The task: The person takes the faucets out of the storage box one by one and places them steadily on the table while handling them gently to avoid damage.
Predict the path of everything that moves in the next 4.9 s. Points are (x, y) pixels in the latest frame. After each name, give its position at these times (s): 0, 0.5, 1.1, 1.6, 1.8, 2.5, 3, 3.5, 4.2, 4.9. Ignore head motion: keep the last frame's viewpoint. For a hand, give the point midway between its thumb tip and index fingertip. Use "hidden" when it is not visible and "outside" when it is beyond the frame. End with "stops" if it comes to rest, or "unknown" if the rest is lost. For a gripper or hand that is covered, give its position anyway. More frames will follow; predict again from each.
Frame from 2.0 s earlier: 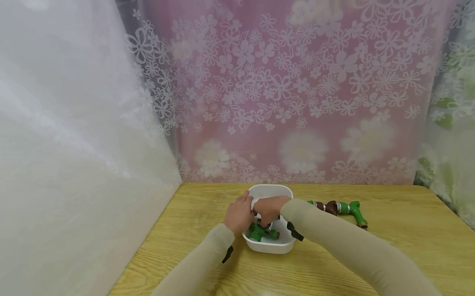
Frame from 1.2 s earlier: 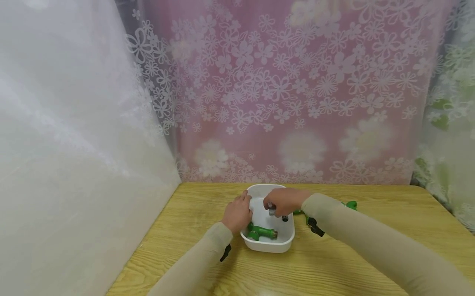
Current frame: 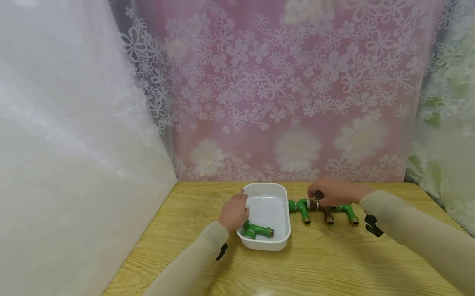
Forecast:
silver metal faucet: (320, 197) (339, 197) (359, 202) (364, 206) (365, 208) stops
right hand: (317, 201) (337, 203) (356, 207) (362, 210) (364, 213) (364, 210) (371, 213) (368, 213) (366, 213) (363, 208)

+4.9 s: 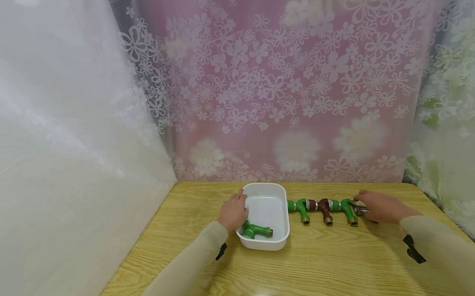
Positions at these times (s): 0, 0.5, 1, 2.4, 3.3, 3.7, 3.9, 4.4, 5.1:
green faucet: (256, 230) (256, 230) (256, 230) (256, 230) (254, 233) (254, 232) (255, 232) (259, 229) (267, 217)
right hand: (362, 208) (338, 201) (315, 202) (268, 221) (256, 233) (254, 232) (255, 232) (260, 231) (268, 220)

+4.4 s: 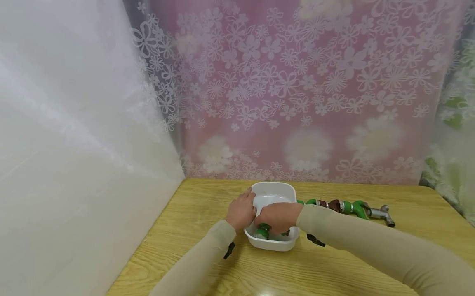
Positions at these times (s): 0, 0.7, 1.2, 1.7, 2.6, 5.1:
green faucet: (267, 229) (276, 217) (292, 209) (316, 203) (364, 196) hidden
right hand: (268, 231) (277, 220) (293, 212) (316, 206) (361, 197) unknown

